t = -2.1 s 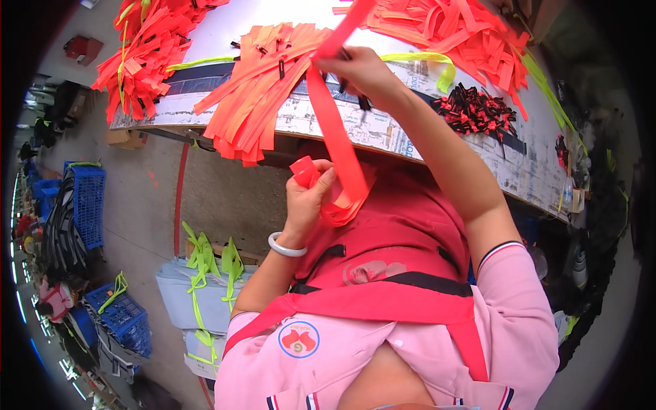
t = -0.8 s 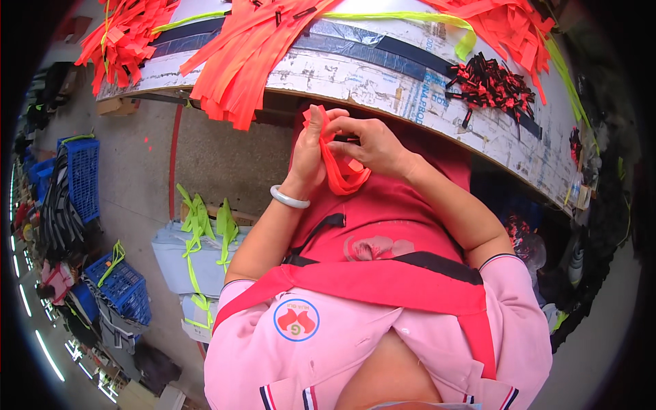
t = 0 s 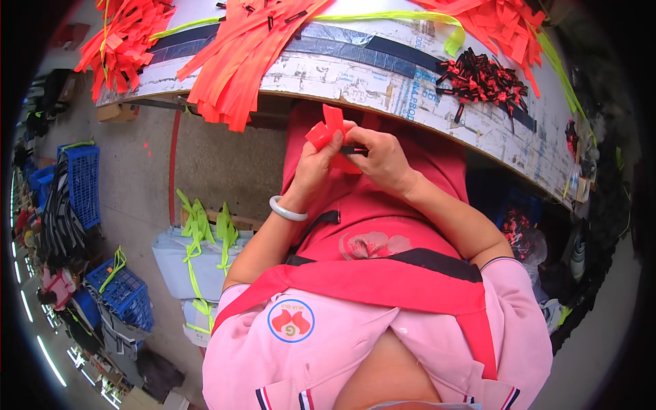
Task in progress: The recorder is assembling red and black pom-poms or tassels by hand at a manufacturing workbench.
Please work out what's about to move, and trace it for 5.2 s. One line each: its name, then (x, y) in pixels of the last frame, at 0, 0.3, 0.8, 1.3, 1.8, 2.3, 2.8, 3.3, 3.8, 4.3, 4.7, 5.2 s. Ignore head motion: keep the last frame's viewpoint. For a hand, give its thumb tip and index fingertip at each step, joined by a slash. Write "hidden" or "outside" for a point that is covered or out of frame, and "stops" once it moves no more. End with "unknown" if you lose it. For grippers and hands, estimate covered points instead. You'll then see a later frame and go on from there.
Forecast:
bundle of red zipper tapes: (319, 137) (313, 135) (295, 113) (355, 113) (360, 131) (366, 150) (386, 159) (331, 136) (317, 134) (325, 146) (328, 140) (338, 144)
red zipper tape: (335, 128) (343, 144) (347, 147) (358, 157) (367, 165) (349, 155) (332, 145) (346, 166) (353, 160) (351, 166) (368, 162) (373, 164)
handful of black and red zipper sliders: (355, 150) (372, 127) (391, 118) hidden hidden hidden hidden (384, 160) (420, 178) (404, 173) (410, 164) (409, 175)
red zipper slider with black pull: hidden hidden hidden hidden hidden hidden hidden (364, 139) (363, 135) (366, 139) (394, 138) (377, 140)
left hand: (337, 131)/(349, 127) (337, 134)/(347, 132) (330, 110)/(332, 116) (356, 112)/(351, 104) (369, 139)/(367, 129) (374, 149)/(362, 147) (385, 165)/(383, 154) (354, 141)/(353, 133) (346, 138)/(349, 136) (352, 150)/(354, 147) (359, 148)/(367, 143) (367, 149)/(373, 143)
right hand: (347, 153)/(345, 141) (355, 128)/(353, 125) (365, 124)/(362, 120) (386, 105)/(382, 102) (377, 130)/(378, 130) (385, 135)/(390, 143) (374, 147)/(369, 148) (363, 147)/(366, 147) (387, 144)/(382, 154) (386, 124)/(374, 129) (395, 118)/(385, 124) (382, 140)/(375, 140)

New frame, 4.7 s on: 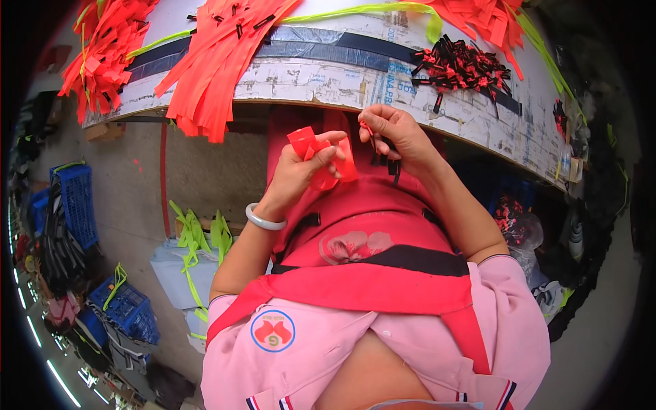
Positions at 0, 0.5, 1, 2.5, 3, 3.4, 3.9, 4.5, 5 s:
bundle of red zipper tapes: (303, 143) (314, 146) (324, 147) (309, 124) (305, 122) (308, 122) (314, 130) (321, 147) (318, 147)
handful of black and red zipper sliders: (387, 160) (387, 172) (382, 171) hidden (390, 172) (390, 173) (379, 167) (379, 149) (377, 149)
red zipper slider with black pull: (369, 135) (352, 139) (358, 150) hidden (347, 150) (349, 153) (353, 144) (351, 161) (350, 162)
left hand: (334, 149)/(343, 142) (343, 148)/(349, 142) (347, 148)/(353, 146) (335, 133)/(339, 132) (335, 129)/(341, 130) (338, 132)/(344, 134) (345, 138)/(347, 136) (347, 151)/(350, 144) (346, 150)/(348, 147)
right hand: (368, 115)/(359, 121) (356, 139)/(350, 139) (356, 138)/(351, 141) (360, 120)/(354, 125) (358, 137)/(356, 141) (357, 138)/(357, 142) (356, 131)/(353, 128) (349, 151)/(350, 139) (348, 150)/(350, 140)

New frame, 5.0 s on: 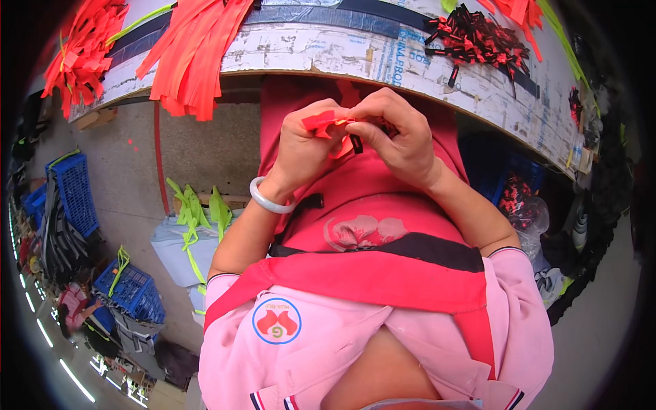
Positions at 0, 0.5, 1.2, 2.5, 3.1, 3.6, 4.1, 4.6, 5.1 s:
bundle of red zipper tapes: (319, 123) (329, 132) (353, 136) (327, 103) (320, 105) (323, 111) (309, 103) (271, 84) (279, 128)
red zipper tape: (343, 147) (341, 146) (378, 131) (356, 148) (363, 145) (349, 144) (351, 146) (341, 117) outside
handful of black and red zipper sliders: (387, 127) (383, 131) hidden (396, 122) hidden hidden hidden hidden (314, 2)
red zipper slider with black pull: (356, 140) (351, 148) (381, 106) (360, 133) (356, 133) (365, 139) (348, 136) (299, 48) outside
left hand: (351, 126)/(354, 122) (347, 133)/(355, 126) (371, 94)/(383, 91) (366, 108)/(368, 106) (359, 110)/(361, 107) (363, 121)/(364, 115) (347, 110)/(346, 113) (310, 83)/(318, 84) (289, 111)/(294, 112)
right hand: (354, 127)/(356, 116) (354, 130)/(356, 121) (383, 87)/(385, 92) (373, 119)/(378, 115) (366, 123)/(371, 119) (370, 115)/(372, 119) (351, 122)/(355, 123) (343, 139)/(340, 131) outside

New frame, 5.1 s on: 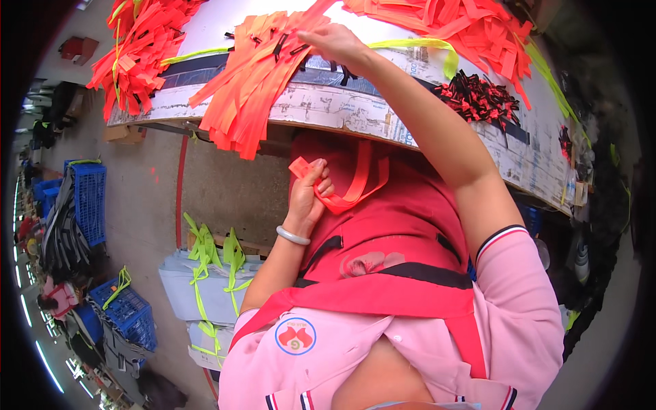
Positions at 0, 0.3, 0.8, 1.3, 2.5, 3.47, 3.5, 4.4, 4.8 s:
bundle of red zipper tapes: (308, 176) (310, 159) (320, 155) (338, 172) (347, 159) (339, 165) (338, 166) (340, 166) (325, 160)
handful of black and red zipper sliders: (343, 72) (348, 91) (357, 125) (365, 162) (387, 198) (397, 196) (396, 197) (392, 201) (392, 194)
left hand: (317, 163)/(321, 164) (337, 160)/(334, 158) (339, 156)/(352, 152) (317, 140)/(358, 152) (366, 160)/(365, 161) (359, 168)/(364, 165) (359, 168)/(364, 166) (359, 172)/(366, 167) (356, 164)/(362, 158)
right hand: (299, 39)/(308, 52) (322, 144)/(320, 141) (348, 155)/(345, 156) (348, 173)/(335, 159) (368, 155)/(368, 166) (375, 163)/(359, 156) (373, 162)/(359, 156) (368, 161)/(368, 165) (367, 154)/(362, 157)

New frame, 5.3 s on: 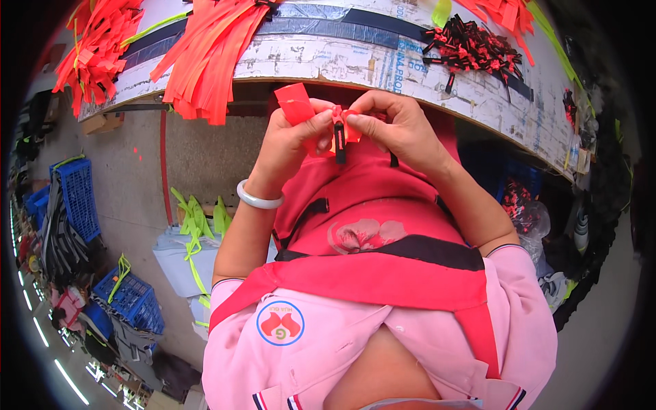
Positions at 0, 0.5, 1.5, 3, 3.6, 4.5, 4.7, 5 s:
bundle of red zipper tapes: (296, 107) (301, 112) (303, 118) (322, 133) (327, 125) (330, 128) (331, 124) (301, 117)
red zipper tape: (346, 137) (354, 140) (336, 149) (347, 111) (349, 112) (351, 121) (350, 122) (333, 133)
handful of black and red zipper sliders: (393, 157) (399, 160) (376, 154) (372, 132) (379, 132) (379, 133) (377, 132) (361, 102)
red zipper slider with black pull: (339, 137) (343, 150) (353, 137) (353, 153) (355, 151) (350, 153) (347, 152) (323, 107)
left hand: (327, 112)/(335, 111) (332, 120)/(339, 122) (338, 125)/(342, 120) (341, 138)/(346, 132) (348, 132)/(350, 130) (351, 132)/(354, 127) (348, 133)/(352, 127) (336, 125)/(335, 122)
right hand: (352, 119)/(351, 123) (353, 129)/(358, 133) (350, 118)/(347, 117) (346, 139)/(348, 130) (351, 135)/(354, 127) (350, 136)/(354, 127) stops

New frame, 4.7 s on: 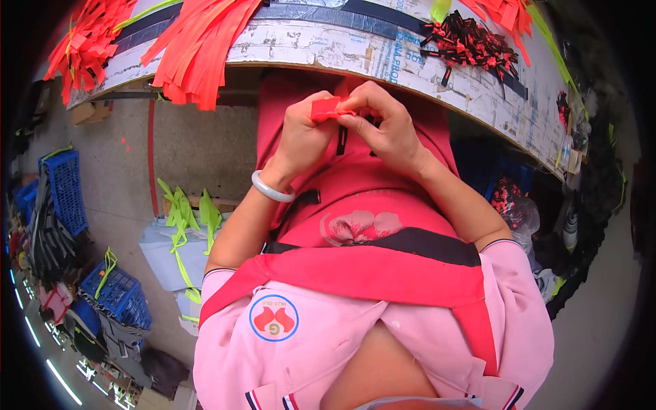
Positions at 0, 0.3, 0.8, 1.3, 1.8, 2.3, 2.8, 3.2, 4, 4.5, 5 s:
bundle of red zipper tapes: (325, 110) (295, 101) (307, 133) (296, 91) (295, 87) (305, 90) (313, 107) (290, 95) (305, 97) (312, 102) (317, 102)
red zipper tape: (345, 108) (328, 117) (255, 18) outside stops
red zipper tape: hidden hidden hidden hidden (329, 113) (331, 112) (331, 123) (322, 127) (334, 128) (339, 134) (339, 133)
handful of black and red zipper sliders: (373, 119) (358, 87) (327, 32) hidden hidden hidden (371, 138) (369, 119) (379, 131) (384, 134) (384, 133)
red zipper slider with black pull: (341, 138) (319, 91) (273, 7) hidden hidden hidden hidden hidden hidden hidden hidden
left hand: (342, 119)/(347, 113) (331, 111)/(330, 107) (341, 138)/(338, 138) (327, 98)/(326, 99) (308, 85)/(327, 86) (332, 92)/(334, 90) (327, 98)/(328, 97) (316, 91)/(318, 93) (331, 98)/(338, 97) (339, 105)/(347, 106) (338, 105)/(349, 105)
right hand: (344, 118)/(348, 109) (341, 120)/(343, 111) outside (311, 71)/(308, 68) (335, 86)/(334, 88) (347, 86)/(346, 89) (337, 100)/(337, 110) (360, 86)/(342, 90) (362, 82)/(341, 91) (362, 90)/(348, 91) (363, 94)/(355, 93)

